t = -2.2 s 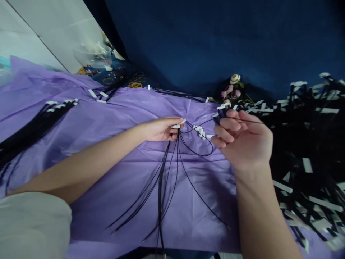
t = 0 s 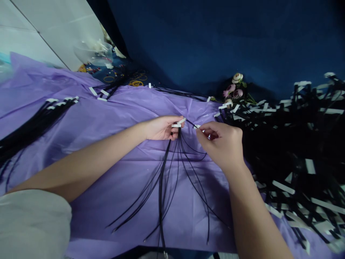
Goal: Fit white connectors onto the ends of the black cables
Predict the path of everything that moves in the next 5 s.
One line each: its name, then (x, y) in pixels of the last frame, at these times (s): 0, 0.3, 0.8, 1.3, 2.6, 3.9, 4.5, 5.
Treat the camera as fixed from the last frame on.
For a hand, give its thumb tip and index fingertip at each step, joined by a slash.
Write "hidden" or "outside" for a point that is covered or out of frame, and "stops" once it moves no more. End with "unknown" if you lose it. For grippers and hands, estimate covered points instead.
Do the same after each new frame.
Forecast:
right hand: (201, 131)/(198, 132) (200, 132)/(198, 133) (202, 129)/(200, 132) (200, 131)/(199, 136) (196, 127)/(195, 128) (194, 126)/(194, 125) (189, 155)/(184, 157) (191, 148)/(186, 140)

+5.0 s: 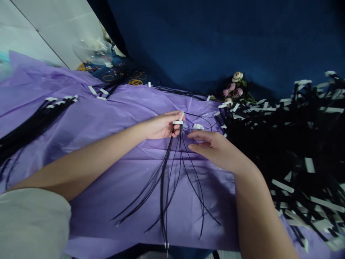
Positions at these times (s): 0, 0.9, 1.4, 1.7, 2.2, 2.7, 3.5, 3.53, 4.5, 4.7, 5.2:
left hand: (184, 113)/(185, 119) (183, 112)/(184, 119) (185, 115)/(185, 120) (185, 115)/(185, 121) (186, 116)/(185, 120) (187, 116)/(187, 118) (186, 119)/(187, 120) stops
right hand: (190, 147)/(186, 139) (194, 146)/(193, 150) (209, 120)/(210, 122) (235, 110)/(229, 107) (262, 101)/(244, 100) (217, 114)/(212, 115) (200, 127)/(199, 133) (200, 127)/(199, 133) (199, 127)/(199, 134) (199, 127)/(198, 132) (197, 126)/(196, 127)

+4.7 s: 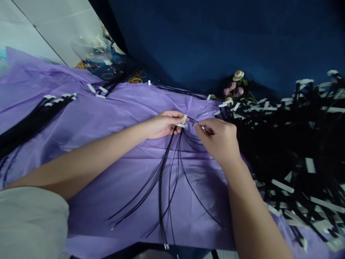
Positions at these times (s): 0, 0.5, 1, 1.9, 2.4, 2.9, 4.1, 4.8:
right hand: (199, 126)/(198, 131) (198, 126)/(196, 126) (197, 126)/(195, 127) (196, 125)/(194, 126) (197, 125)/(196, 122) (186, 149)/(183, 152) (191, 148)/(190, 147) (216, 116)/(216, 114)

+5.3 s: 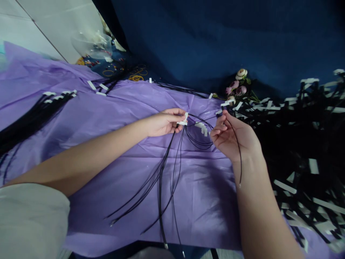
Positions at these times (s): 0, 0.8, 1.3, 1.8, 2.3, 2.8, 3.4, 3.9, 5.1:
right hand: (224, 112)/(225, 112) (232, 109)/(236, 111) (233, 110)/(238, 104) (250, 97)/(243, 101) (211, 118)/(213, 123) (211, 118)/(213, 123) (211, 119)/(212, 126) (209, 120)/(212, 127) (198, 123)/(197, 125)

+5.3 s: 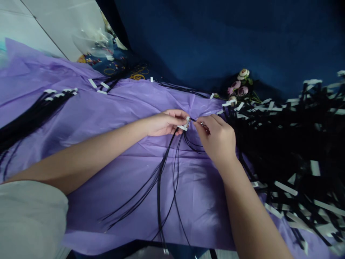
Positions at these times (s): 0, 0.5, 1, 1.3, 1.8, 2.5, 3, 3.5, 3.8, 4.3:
black cable bundle with white connectors: (165, 155) (166, 155) (165, 155) (165, 155) (166, 153) (167, 148) (167, 148) (168, 151) stops
left hand: (187, 124)/(190, 120) (188, 124)/(189, 121) (188, 125)/(188, 122) (188, 125)/(189, 122) (187, 122)/(190, 119) (182, 111)/(183, 109) (183, 112)/(184, 110) (184, 113)/(184, 111) (185, 115)/(185, 112) (186, 116)/(186, 112)
right hand: (198, 123)/(197, 124) (198, 123)/(197, 125) (198, 124)/(196, 126) (198, 125)/(196, 126) (198, 123)/(197, 121) (183, 148)/(176, 150) (200, 140)/(191, 142) (227, 109)/(221, 113) (285, 100)/(254, 99) (209, 121)/(207, 130)

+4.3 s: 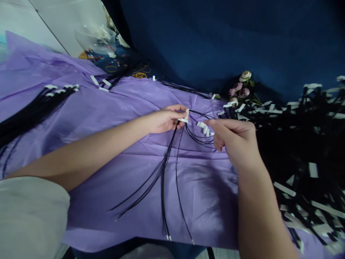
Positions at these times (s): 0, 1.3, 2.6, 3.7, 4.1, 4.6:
left hand: (189, 115)/(188, 112) (187, 119)/(190, 114) (193, 127)/(191, 125) (190, 125)/(189, 123) (185, 114)/(183, 110) (184, 110)/(181, 107)
right hand: (212, 121)/(210, 130) (201, 128)/(201, 135) (198, 127)/(201, 139) (193, 126)/(192, 131) (185, 135)/(178, 130) (192, 129)/(186, 130)

